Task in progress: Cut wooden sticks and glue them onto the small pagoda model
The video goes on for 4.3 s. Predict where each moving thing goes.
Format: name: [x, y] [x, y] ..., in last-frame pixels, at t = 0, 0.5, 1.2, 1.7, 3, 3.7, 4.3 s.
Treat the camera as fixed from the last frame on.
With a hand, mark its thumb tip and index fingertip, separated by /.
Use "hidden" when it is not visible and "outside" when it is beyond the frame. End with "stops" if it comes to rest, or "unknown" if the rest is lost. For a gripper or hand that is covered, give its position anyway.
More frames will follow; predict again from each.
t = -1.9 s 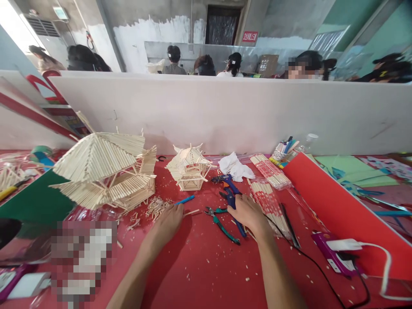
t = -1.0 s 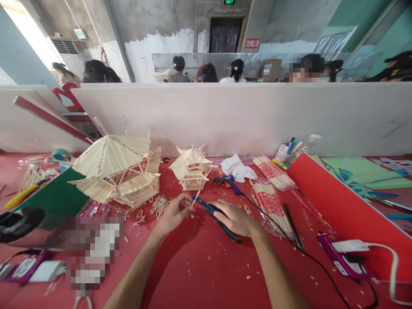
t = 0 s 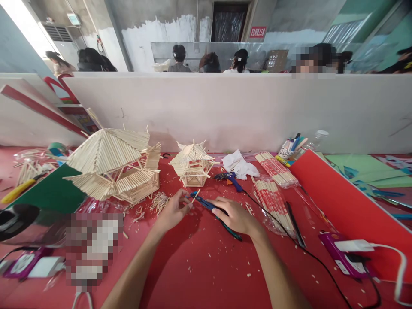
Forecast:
blue-handled cutting pliers: [210, 206] [205, 210] [201, 206] [201, 204] [197, 197] stops
left hand: [194, 204]/[190, 199] [191, 209]/[197, 201] [185, 208]/[196, 200] [184, 208]/[195, 199] [183, 202]/[191, 192] [188, 203]/[192, 193] [187, 203]/[191, 193]
right hand: [212, 209]/[204, 204] [207, 213]/[201, 210] [201, 210]/[209, 209] [201, 208]/[209, 207] [197, 199]/[207, 199] stops

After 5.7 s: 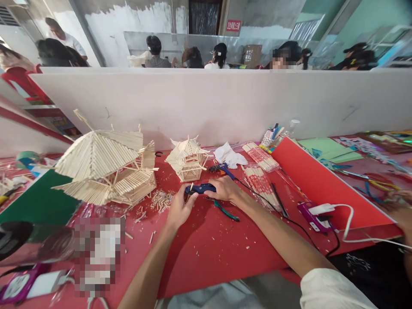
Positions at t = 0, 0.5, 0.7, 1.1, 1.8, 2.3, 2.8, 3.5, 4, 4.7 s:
blue-handled cutting pliers: [203, 188] [205, 190] [206, 191] [206, 190] [209, 189] [208, 189] [210, 188] [214, 188] [210, 189] [210, 191]
thin wooden stick: [191, 188] [192, 190] [193, 191] [193, 189] [195, 185] [196, 186] [197, 190] [204, 192] [200, 190] [198, 192]
left hand: [196, 193]/[194, 188] [197, 195]/[196, 188] [198, 197]/[197, 189] [198, 195]/[197, 189] [195, 193]/[195, 191] [196, 195]/[197, 195] [198, 199]/[200, 185] [200, 198]/[196, 187] [201, 198]/[199, 202] [203, 197]/[195, 184]
right hand: [204, 191]/[210, 187] [207, 195]/[212, 188] [209, 195]/[216, 189] [207, 194]/[215, 190] [213, 190]/[222, 195] [211, 190]/[218, 192] [213, 192]/[220, 188] [218, 195]/[219, 182] [214, 196]/[220, 190] [211, 194]/[219, 189]

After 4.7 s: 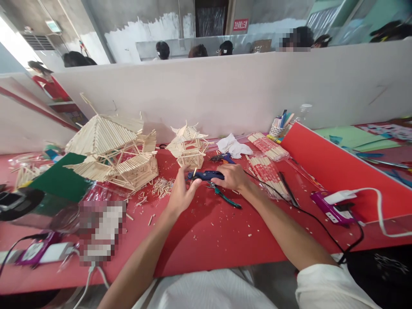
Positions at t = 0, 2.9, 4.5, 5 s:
blue-handled cutting pliers: [207, 175] [200, 199] [222, 176] [222, 176]
thin wooden stick: [194, 173] [181, 215] stops
left hand: [198, 178]/[192, 167] [234, 211]/[227, 211] [186, 186]/[190, 189] [184, 186]/[188, 188]

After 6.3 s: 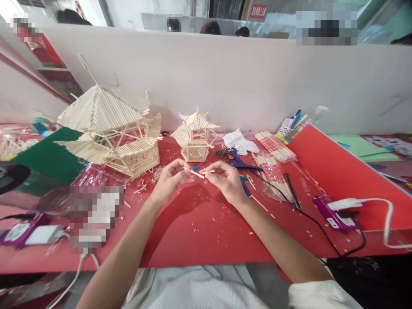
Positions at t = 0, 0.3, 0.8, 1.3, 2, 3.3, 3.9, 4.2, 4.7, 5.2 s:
thin wooden stick: [194, 173] [199, 175] [199, 177] [200, 177] [171, 165] [202, 180] [201, 189] [201, 186] [195, 179] [197, 179]
short wooden stick piece: [209, 172] [212, 176] [212, 177] [211, 177] [212, 171] [204, 173] [205, 179] stops
left hand: [192, 171]/[188, 170] [198, 174]/[196, 174] [202, 179]/[202, 177] [203, 180]/[203, 179] [165, 168]/[168, 167] [205, 185]/[201, 185] [203, 180]/[203, 181] [202, 178]/[201, 180] [198, 179]/[201, 177] [201, 181]/[202, 179]
right hand: [205, 174]/[206, 174] [206, 178]/[209, 176] [205, 182]/[210, 179] [208, 180]/[213, 177] [212, 171]/[207, 171] [204, 173]/[204, 169] [198, 185]/[204, 175] [198, 182]/[202, 178] [203, 177]/[201, 178] [206, 177]/[204, 177]

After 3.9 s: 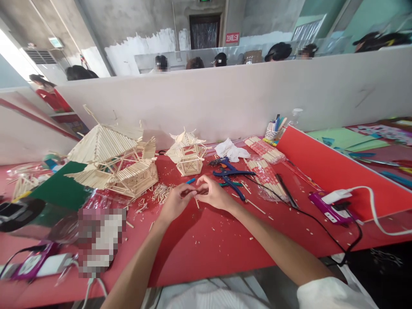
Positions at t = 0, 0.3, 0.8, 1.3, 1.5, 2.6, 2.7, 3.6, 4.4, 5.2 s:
thin wooden stick: [196, 201] [196, 198] [190, 192] [192, 191] [193, 192] [192, 195] [191, 194] hidden hidden [191, 189]
left hand: [197, 192]/[198, 193] [196, 190]/[196, 192] [193, 191]/[197, 189] [195, 193]/[197, 191] [196, 193]/[195, 192] [195, 197]/[198, 195] [195, 196]/[198, 196] [198, 197]/[196, 202] [195, 197]/[195, 204] [192, 194]/[190, 198]
right hand: [193, 197]/[198, 187] [193, 195]/[196, 190] [197, 189]/[196, 190] [199, 189]/[198, 189] [199, 190]/[198, 191] [195, 195]/[193, 195] [195, 194]/[194, 196] [195, 197]/[195, 200] [195, 196]/[194, 200] [229, 187]/[231, 171]

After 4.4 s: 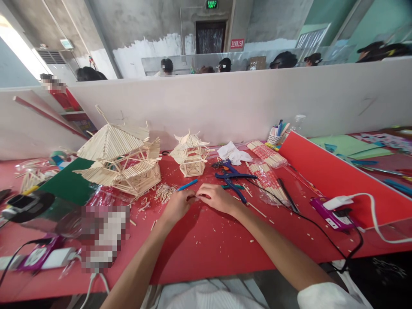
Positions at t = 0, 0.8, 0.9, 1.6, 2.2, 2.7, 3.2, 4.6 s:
blue-handled cutting pliers: [232, 184] [229, 182] [230, 182] [222, 173] [212, 187] [214, 177] [215, 175] [213, 186]
left hand: [198, 198]/[197, 205] [194, 195]/[192, 199] [195, 195]/[193, 197] [195, 191]/[191, 190] [196, 191]/[192, 191] [191, 191]/[190, 193] [193, 192]/[192, 194] [196, 191]/[190, 187]
right hand: [198, 196]/[196, 200] [231, 190]/[233, 173] [232, 188]/[234, 175] [222, 179]/[219, 173] [217, 195]/[213, 187] [217, 184]/[217, 172] [217, 182]/[217, 170] [214, 200]/[213, 183]

